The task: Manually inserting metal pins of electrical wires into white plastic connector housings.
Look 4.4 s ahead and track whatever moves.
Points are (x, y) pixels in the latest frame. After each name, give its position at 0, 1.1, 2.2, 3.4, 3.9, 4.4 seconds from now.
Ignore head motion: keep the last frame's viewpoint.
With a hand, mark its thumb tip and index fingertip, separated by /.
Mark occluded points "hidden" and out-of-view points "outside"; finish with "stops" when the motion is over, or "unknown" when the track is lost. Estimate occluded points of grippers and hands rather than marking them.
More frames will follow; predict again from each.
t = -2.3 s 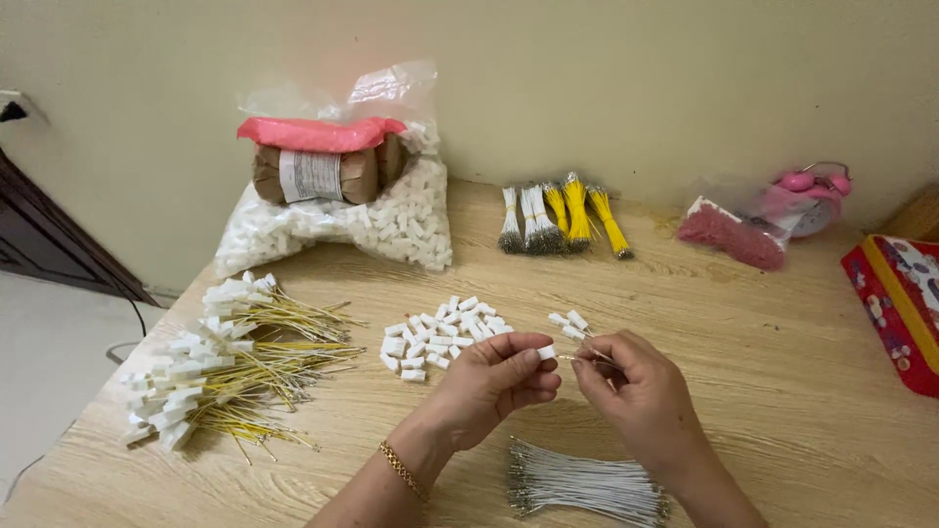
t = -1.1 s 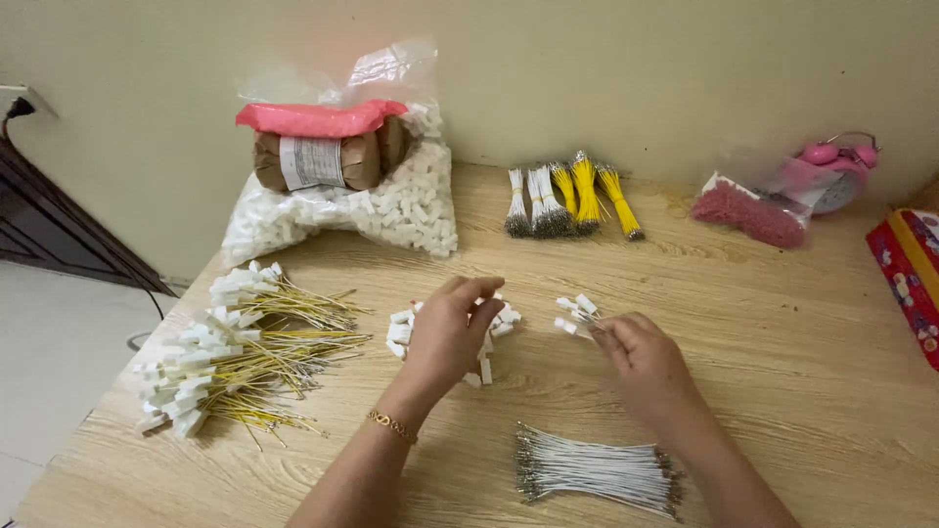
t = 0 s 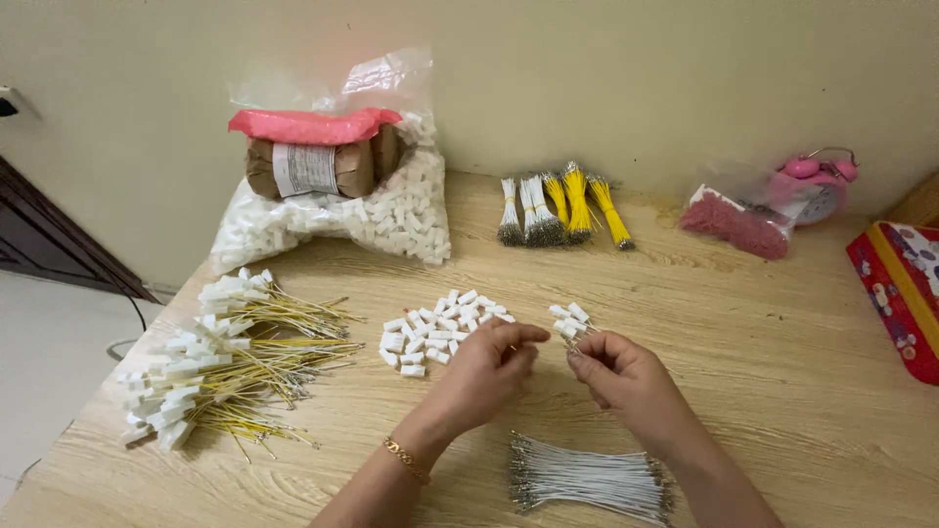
small bunch of white wires: (578, 349) (600, 357) (597, 362) (590, 341) (578, 353) (573, 361)
white plastic connector housing: hidden (540, 349) (551, 350) (566, 343) stops
left hand: (532, 350)/(543, 340) (529, 334)/(541, 344) (536, 351)/(539, 340) (518, 329)/(516, 311) (535, 343)/(545, 334) (549, 361)/(551, 364)
right hand: (576, 364)/(570, 363) (577, 367)/(571, 359) (578, 369)/(577, 366) (589, 350)/(582, 328) (575, 360)/(568, 357) (565, 373)/(560, 368)

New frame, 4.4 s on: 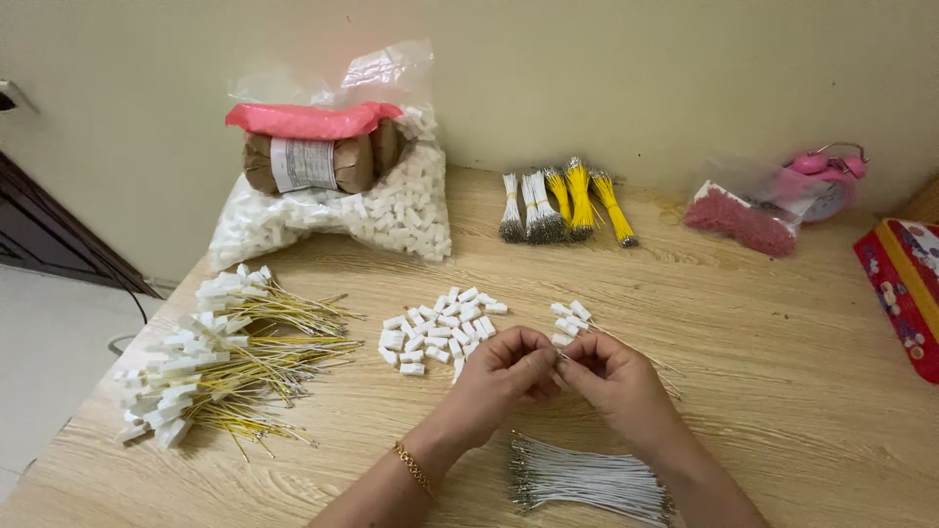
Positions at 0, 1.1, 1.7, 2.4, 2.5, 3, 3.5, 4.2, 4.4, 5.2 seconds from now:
small bunch of white wires: (572, 358) (574, 355) (592, 359) (590, 358) (588, 355) (588, 356) (594, 329) (564, 358) stops
white plastic connector housing: hidden hidden (537, 339) (547, 343) (544, 342) (556, 348) (563, 341) (563, 341) (563, 341) hidden
white plastic connector housing: hidden hidden hidden hidden hidden hidden hidden (533, 338) (538, 342) (550, 349)
left hand: (549, 357)/(550, 361) (550, 354)/(554, 361) (521, 333)/(524, 318) (533, 344)/(537, 328) (531, 343)/(535, 328) (540, 344)/(544, 332) (506, 306)/(502, 302) (522, 320)/(528, 319) (528, 327)/(531, 332) (538, 336)/(536, 346)
right hand: (564, 370)/(559, 365) (566, 368)/(559, 361) (573, 364)/(568, 361) (570, 364)/(569, 362) (572, 366)/(574, 363) (572, 362)/(572, 363) (591, 335)/(585, 322) (564, 372)/(558, 360) stops

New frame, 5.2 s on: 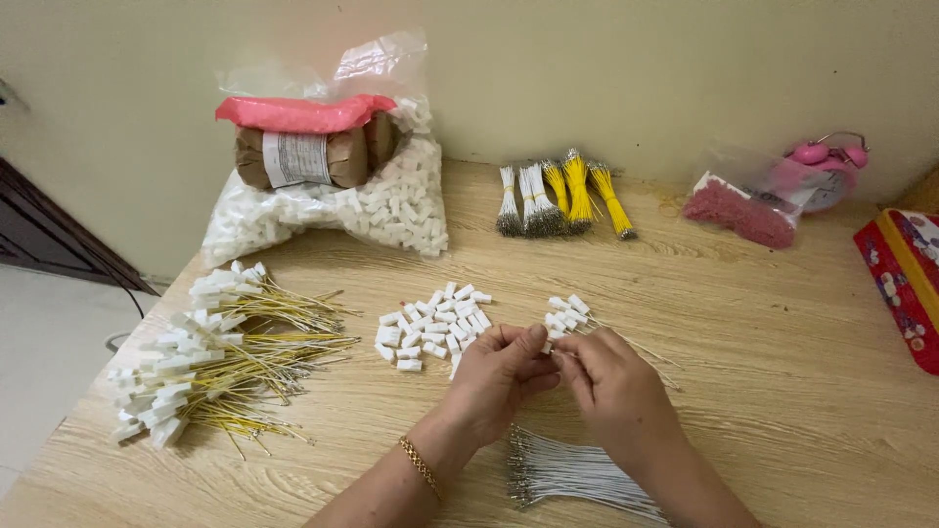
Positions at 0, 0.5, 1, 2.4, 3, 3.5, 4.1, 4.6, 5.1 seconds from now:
left hand: (535, 333)/(533, 342) (548, 337)/(545, 346) (491, 300)/(483, 292) (540, 343)/(552, 330) (545, 350)/(551, 347) (552, 356)/(558, 356) (535, 348)/(542, 328) (548, 354)/(551, 342) (542, 355)/(546, 342)
right hand: (564, 367)/(562, 356) (570, 367)/(572, 367) (558, 403)/(558, 389) (593, 352)/(582, 356) (580, 362)/(575, 355) (572, 364)/(566, 354) (582, 359)/(576, 360) (573, 364)/(568, 358) (574, 367)/(570, 361)

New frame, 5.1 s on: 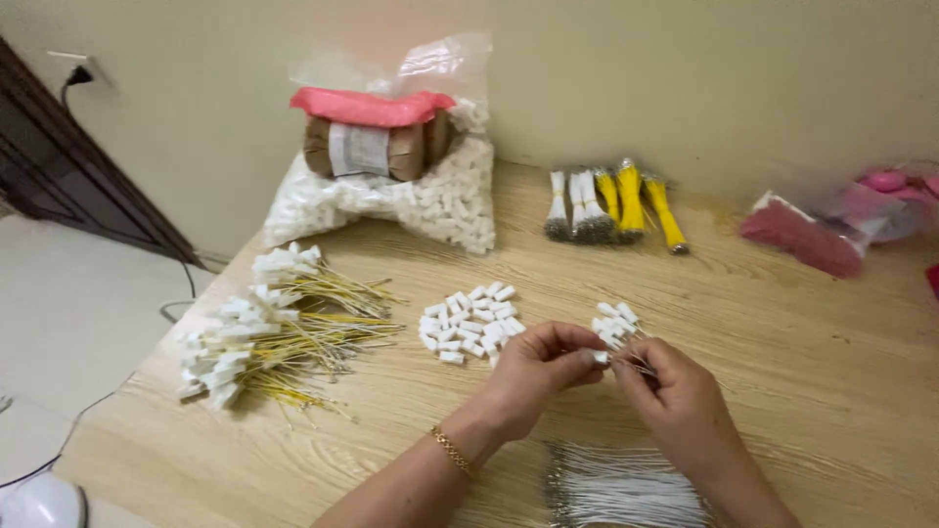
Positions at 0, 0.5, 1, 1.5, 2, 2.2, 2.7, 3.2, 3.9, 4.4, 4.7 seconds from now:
small bunch of white wires: (632, 362) (627, 344) (647, 339) (651, 362) (652, 363) (647, 365) (636, 362) (633, 339) (635, 346) (649, 359) (650, 360)
white plastic connector housing: (600, 356) (596, 335) (600, 351) hidden hidden hidden hidden hidden hidden hidden hidden
left hand: (589, 359)/(594, 346) (559, 303)/(554, 278) (553, 287)/(544, 282) (581, 333)/(588, 320) (586, 336)/(593, 325) (588, 338)/(595, 329) (589, 343)/(591, 332) (533, 347)/(535, 331) (585, 330)/(596, 327) (578, 322)/(599, 330) (580, 324)/(596, 331)
right hand: (621, 375)/(617, 369) (630, 359)/(620, 345) (646, 346)/(644, 343) (626, 367)/(619, 356) (632, 367)/(629, 350) (624, 368)/(621, 353) (623, 371)/(623, 362) (636, 357)/(628, 337) (636, 360)/(624, 332) (631, 366)/(626, 353) (632, 366)/(629, 354)

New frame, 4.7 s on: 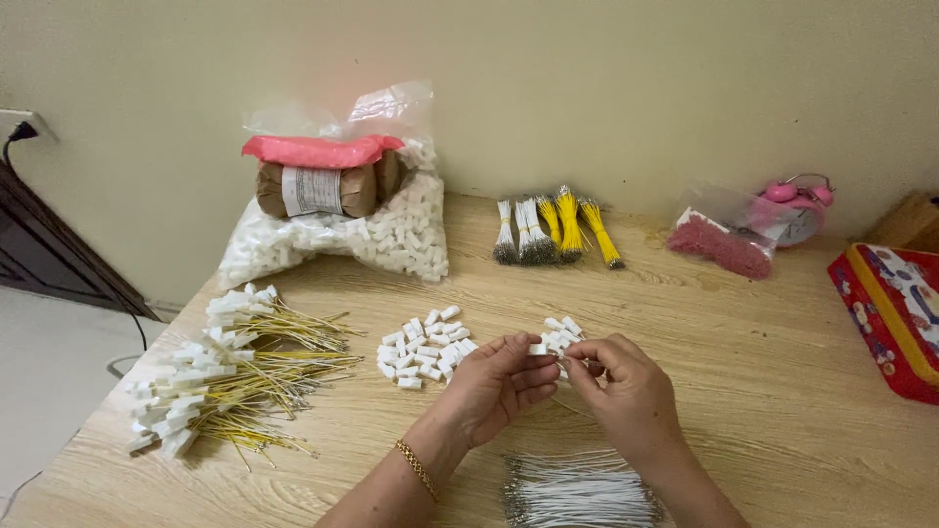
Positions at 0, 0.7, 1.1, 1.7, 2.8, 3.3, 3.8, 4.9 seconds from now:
small bunch of white wires: (587, 362) (583, 368) (579, 366) (575, 353) (565, 357) (579, 362) (574, 364) (562, 365)
white plastic connector housing: hidden hidden hidden hidden (522, 353) (537, 355) (539, 363) (541, 364)
left hand: (522, 336)/(539, 341) (533, 344)/(539, 353) (529, 341)/(538, 352) (487, 321)/(488, 308) (521, 360)/(529, 348) (528, 364)/(532, 348) (525, 364)/(539, 355) (527, 362)/(542, 355)

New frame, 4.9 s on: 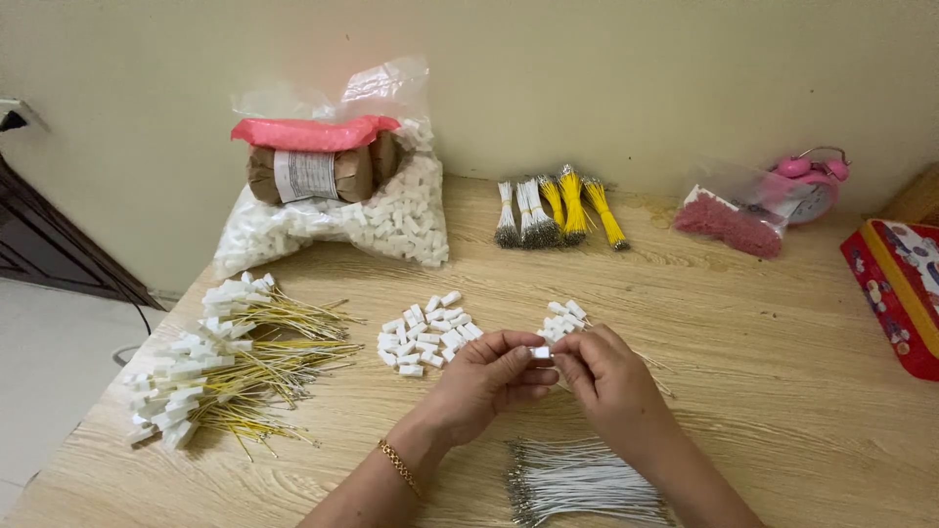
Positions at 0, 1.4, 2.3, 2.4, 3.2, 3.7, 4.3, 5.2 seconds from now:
large bundle of white wires: (587, 481) (587, 481) (588, 511) (592, 511) (583, 499) stops
handful of white wires: hidden hidden (572, 402) (576, 397) (586, 356) (593, 349) (581, 352) (560, 356)
white plastic connector housing: hidden hidden (442, 417) (442, 417) (483, 378) (513, 350) (542, 349) hidden
left hand: (525, 351)/(540, 343) (482, 400)/(487, 377) outside/(555, 487) outside/(571, 481) (460, 417)/(455, 404) (506, 347)/(510, 346) (522, 344)/(533, 347) (529, 354)/(532, 362)
right hand: (563, 363)/(561, 355) (571, 374)/(573, 363) (578, 418)/(580, 426) (581, 410)/(579, 421) (576, 377)/(571, 374) (573, 368)/(564, 366) (568, 372)/(570, 358) (569, 380)/(561, 356)

